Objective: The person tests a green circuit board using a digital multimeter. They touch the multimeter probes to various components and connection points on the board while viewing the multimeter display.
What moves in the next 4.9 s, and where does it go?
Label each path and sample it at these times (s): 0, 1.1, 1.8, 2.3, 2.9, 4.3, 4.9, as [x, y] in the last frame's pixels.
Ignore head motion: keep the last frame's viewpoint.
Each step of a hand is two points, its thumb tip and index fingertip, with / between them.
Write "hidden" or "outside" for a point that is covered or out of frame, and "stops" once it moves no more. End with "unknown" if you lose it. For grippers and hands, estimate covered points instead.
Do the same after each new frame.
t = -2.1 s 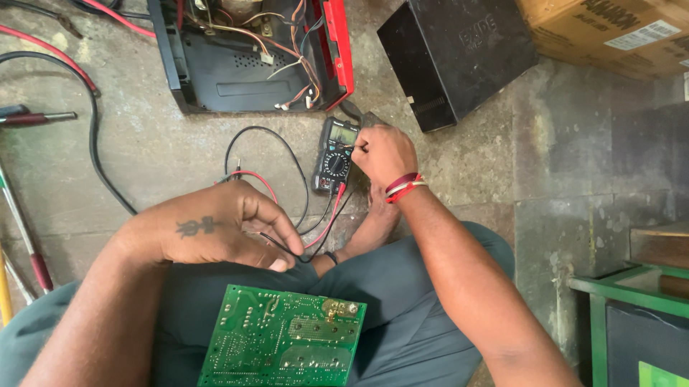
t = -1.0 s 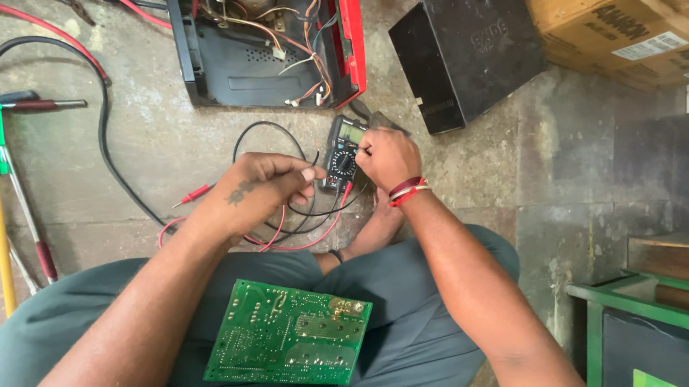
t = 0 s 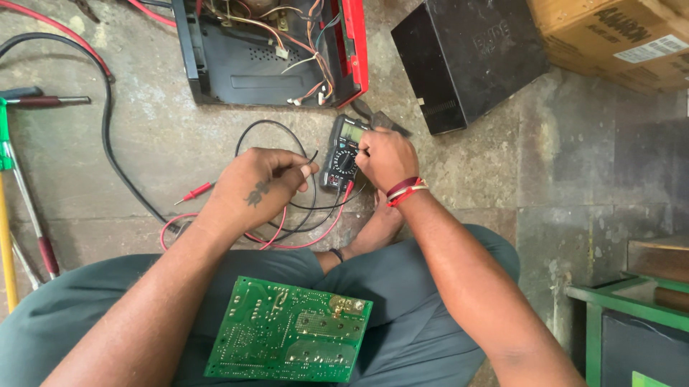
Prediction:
short black wire with stripped ends: [332, 205] [309, 199] [301, 188] [303, 190] [331, 205] [345, 202] [340, 217]
left hand: [306, 171]/[309, 174] [248, 146]/[245, 144] [220, 121]/[217, 125] [219, 123]/[220, 124] [302, 143]/[309, 142] [319, 136]/[323, 139] [304, 123]/[306, 122]
right hand: [361, 153]/[364, 151] [345, 159]/[357, 158] [337, 162]/[347, 158] [372, 133]/[373, 130] [356, 162]/[368, 165] [370, 161]/[374, 152] [370, 163]/[372, 160]

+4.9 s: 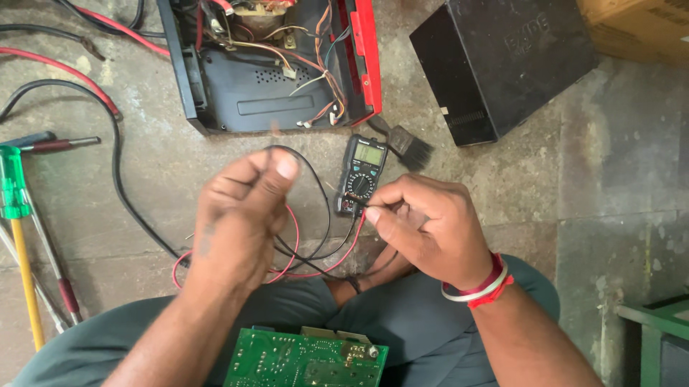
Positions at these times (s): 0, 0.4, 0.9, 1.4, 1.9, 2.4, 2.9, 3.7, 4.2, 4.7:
short black wire with stripped ends: [339, 277] [348, 293] [350, 241] [348, 230] stops
left hand: [297, 171]/[302, 166] [325, 189]/[328, 180] [299, 167]/[311, 161] [299, 166]/[315, 157] [301, 165]/[316, 155] [302, 164]/[317, 155] [305, 166]/[318, 156] stops
right hand: [374, 213]/[377, 208] [374, 211]/[376, 206] [399, 175]/[403, 174] [389, 177]/[395, 177] [389, 176]/[395, 175] [386, 176]/[393, 175] [383, 177]/[390, 176] [384, 173]/[388, 172] stops

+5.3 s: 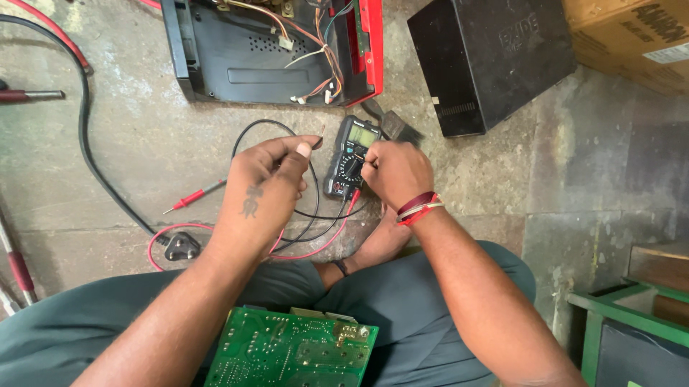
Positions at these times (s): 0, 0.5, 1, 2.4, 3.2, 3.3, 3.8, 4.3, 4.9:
left hand: [306, 149]/[317, 144] [309, 154]/[315, 151] [312, 166]/[318, 142] [318, 167]/[318, 163] [323, 177]/[321, 170] [322, 177]/[320, 168] [321, 174]/[319, 161] [325, 171]/[324, 166] [327, 174]/[324, 168]
right hand: [366, 166]/[370, 165] [358, 177]/[369, 173] [348, 150]/[343, 136] [352, 145]/[351, 137] [370, 130]/[363, 135] [345, 150]/[344, 150] [345, 151]/[345, 165] [346, 165]/[349, 158] [345, 157]/[347, 170]

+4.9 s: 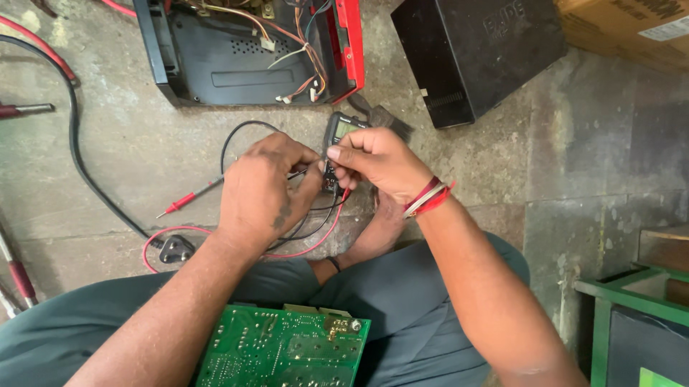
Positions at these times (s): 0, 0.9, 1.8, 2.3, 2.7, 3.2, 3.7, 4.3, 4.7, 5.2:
short black wire with stripped ends: [325, 207] [309, 207] [304, 215] [314, 203] [298, 213] [314, 206] [293, 213] [307, 204] [307, 218] [307, 216]
left hand: [313, 169]/[310, 163] [302, 160]/[306, 164] [308, 148]/[318, 156] [315, 155]/[310, 143] [305, 149]/[315, 163] [320, 163]/[315, 155] [303, 148]/[310, 163] [315, 148]/[315, 136] [302, 132]/[311, 135] [309, 135]/[307, 133]
right hand: [332, 152]/[336, 165] [329, 150]/[327, 160] [347, 130]/[337, 137] [335, 140]/[330, 146] [332, 143]/[329, 138] [338, 138]/[337, 160] [333, 147]/[331, 141] [346, 136]/[339, 137] [334, 146]/[335, 146] [325, 153]/[327, 131]

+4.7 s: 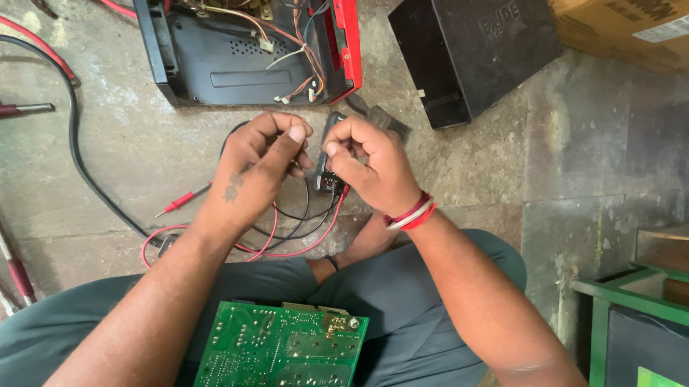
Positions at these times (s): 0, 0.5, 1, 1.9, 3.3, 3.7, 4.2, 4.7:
short black wire with stripped ends: [306, 218] [305, 216] [307, 214] [310, 220] [346, 225] [362, 216] stops
black digital multimeter: [337, 155] [337, 155] [337, 155] [337, 155] [337, 155] [337, 155] [337, 155] [352, 163]
left hand: [301, 134]/[309, 137] [307, 137]/[305, 135] [312, 148]/[307, 142] [303, 139]/[299, 137] [303, 155]/[313, 129] [292, 147]/[290, 134] [309, 171]/[310, 152] [341, 168]/[343, 153]
right hand: [332, 148]/[333, 148] [323, 154]/[325, 132] [326, 154]/[329, 147] [321, 149]/[320, 139] [321, 151]/[314, 151] [345, 141]/[345, 133] [359, 137]/[358, 131] [367, 132]/[366, 132]

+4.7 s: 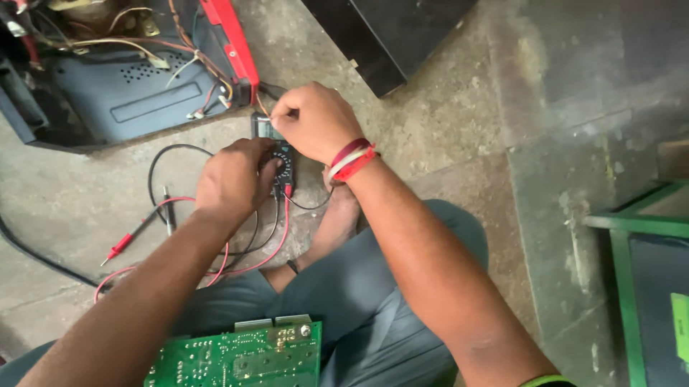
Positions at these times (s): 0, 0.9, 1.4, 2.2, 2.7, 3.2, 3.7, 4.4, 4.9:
left hand: [273, 164]/[272, 147] [262, 150]/[254, 153] [265, 149]/[254, 157] [267, 160]/[251, 172] [271, 162]/[252, 174] stops
right hand: [277, 119]/[278, 120] [301, 121]/[299, 115] [298, 125]/[300, 121] [289, 135]/[293, 135] [290, 139]/[294, 139] [289, 141]/[293, 140] stops

